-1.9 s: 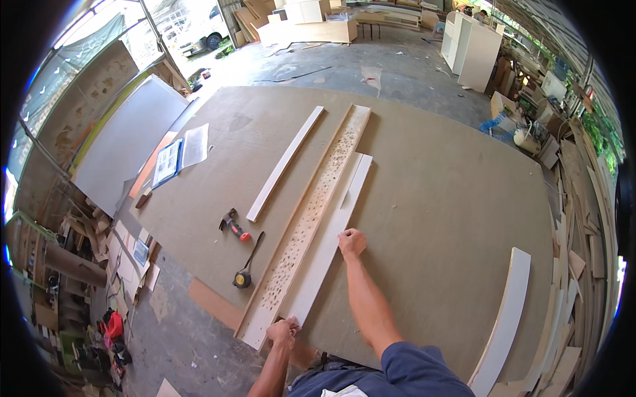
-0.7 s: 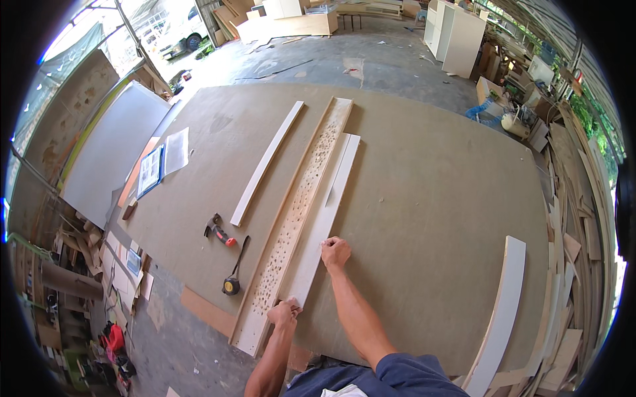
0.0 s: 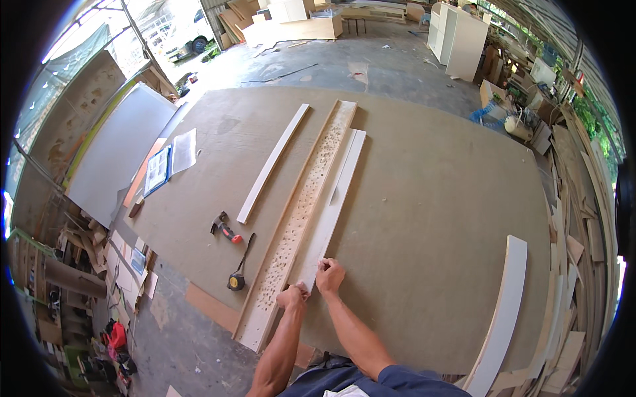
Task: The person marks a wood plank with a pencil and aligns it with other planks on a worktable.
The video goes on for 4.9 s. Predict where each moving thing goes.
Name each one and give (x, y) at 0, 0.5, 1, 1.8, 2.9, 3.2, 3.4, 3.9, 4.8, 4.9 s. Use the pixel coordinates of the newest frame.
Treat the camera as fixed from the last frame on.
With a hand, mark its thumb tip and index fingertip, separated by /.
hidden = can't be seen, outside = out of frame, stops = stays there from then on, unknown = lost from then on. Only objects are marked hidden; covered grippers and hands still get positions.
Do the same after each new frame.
narrow white plank: (333, 208) (337, 192) (334, 200) (338, 195) (341, 182) (341, 178) (345, 178) (342, 179) (344, 174) (345, 174)
left hand: (298, 284)/(299, 287) (303, 272)/(304, 275) (303, 275)/(304, 281) (306, 269)/(306, 272) (308, 252)/(308, 254) (311, 247)/(308, 254) (313, 250)/(307, 255) (301, 253)/(307, 235) (304, 248)/(309, 229) (304, 246)/(310, 227)
right hand: (321, 260)/(324, 262) (326, 247)/(328, 249) (323, 253)/(324, 255) (328, 244)/(328, 246) (333, 226)/(333, 229) (323, 246)/(329, 237) (323, 256)/(327, 242) (322, 257)/(326, 242) (329, 253)/(332, 237) (330, 252)/(333, 235)

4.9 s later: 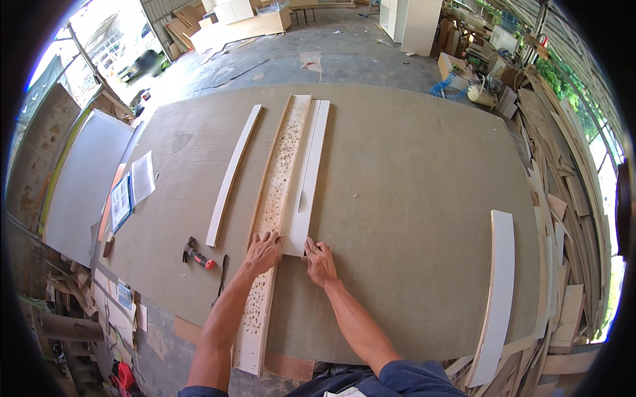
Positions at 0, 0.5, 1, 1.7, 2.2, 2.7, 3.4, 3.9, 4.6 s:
narrow white plank: (308, 175) (309, 167) (310, 159) (312, 151) (313, 145) (309, 135) (312, 121) (302, 114) (237, 162)
left hand: (279, 258)/(282, 237) (280, 247)/(284, 227) (283, 236)/(286, 215) (284, 225)/(288, 206) (285, 218)/(289, 200) (287, 201)/(290, 185) (304, 168)/(296, 158) (283, 140)/(277, 143) (220, 227)/(208, 218)
right hand: (307, 259)/(307, 242) (308, 250)/(307, 232) (310, 238)/(309, 222) (311, 227)/(310, 211) (312, 221)/(312, 204) (331, 199)/(334, 186) (323, 193)/(336, 180) (329, 194)/(340, 180) (336, 188)/(346, 178)

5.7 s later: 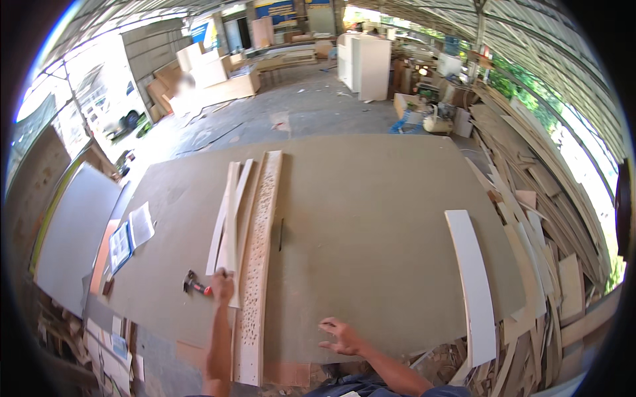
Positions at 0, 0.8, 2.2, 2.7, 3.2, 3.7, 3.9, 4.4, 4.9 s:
wide white plank: (475, 286) (475, 286) (442, 284) (349, 388) (296, 388) (280, 395) (281, 393) (284, 373) (283, 361)
left hand: (231, 273)/(227, 278) (255, 313)/(244, 306) (371, 332)/(369, 322) outside outside outside outside outside outside
right hand: (321, 346)/(319, 327) (461, 337)/(493, 317) (467, 338)/(485, 311) (407, 353)/(402, 351) (342, 354)/(360, 318) (310, 348)/(318, 329) (305, 342)/(311, 324) (299, 325)/(305, 309) (298, 312)/(304, 296)

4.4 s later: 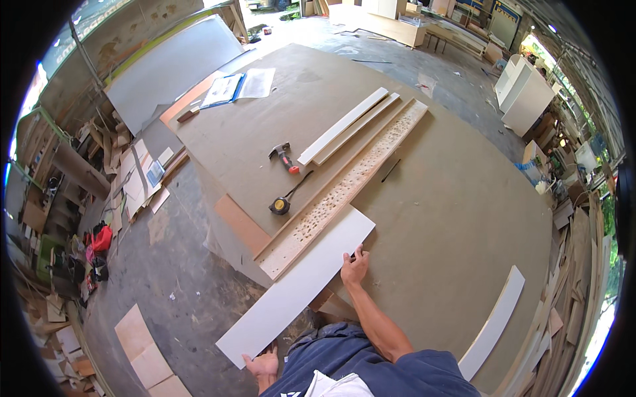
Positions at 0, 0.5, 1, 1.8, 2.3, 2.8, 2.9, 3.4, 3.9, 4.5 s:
wide white plank: (300, 285) (307, 274) (311, 271) (328, 251) (331, 249) (332, 247) (332, 246) (337, 240) (343, 233) (350, 225)
left hand: (241, 353)/(254, 338) (247, 341)/(260, 340) (245, 342)/(241, 344) (259, 326)/(257, 329) (256, 323)/(255, 328) (258, 322)/(256, 327) (259, 320)/(257, 326) (266, 315)/(265, 319) (273, 309)/(271, 313) (284, 299)/(282, 302)
right hand: (345, 254)/(360, 245) (353, 243)/(367, 235) (355, 247)/(359, 243) (367, 225)/(372, 227) (371, 221)/(375, 225) (371, 218)/(375, 223) (372, 217)/(376, 223) (376, 213)/(380, 217) (381, 206)/(386, 210) (387, 195)/(394, 200)

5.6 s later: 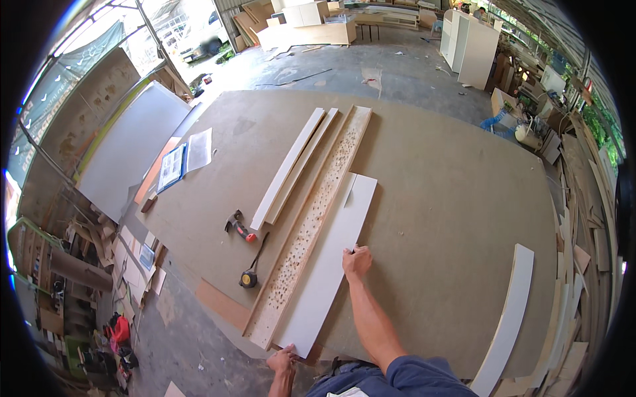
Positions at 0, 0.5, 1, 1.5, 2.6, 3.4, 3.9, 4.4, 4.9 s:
wide white plank: (328, 264) (329, 260) (331, 255) (333, 249) (336, 240) (337, 237) (338, 236) stops
left hand: (292, 345)/(288, 350) (293, 341)/(291, 345) (296, 336)/(294, 339) (300, 329)/(298, 332) (304, 317)/(302, 322) (305, 315)/(303, 318) (307, 313)/(304, 317) (308, 311)/(305, 315) unknown
right hand: (346, 251)/(355, 250) (347, 246)/(357, 245) (349, 240)/(359, 238) (352, 233)/(363, 232) (346, 248)/(355, 246) (348, 244)/(353, 245) (349, 242)/(356, 243) (351, 240)/(358, 239) (353, 237)/(358, 237)

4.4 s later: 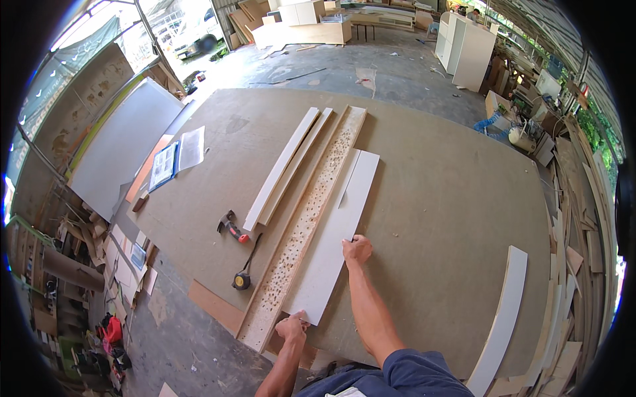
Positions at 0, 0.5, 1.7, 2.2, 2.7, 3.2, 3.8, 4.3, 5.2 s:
wide white plank: (333, 235) (333, 233) (337, 226) (339, 221) (340, 215) (343, 210) (344, 206) (345, 205) (349, 196)
right hand: (345, 242)/(352, 241) (347, 239)/(353, 239) (350, 230)/(357, 231) (350, 226)/(359, 224) (352, 219)/(361, 218) (354, 213)/(363, 213) (344, 244)/(352, 242) (344, 243)/(352, 246) (349, 230)/(356, 234)

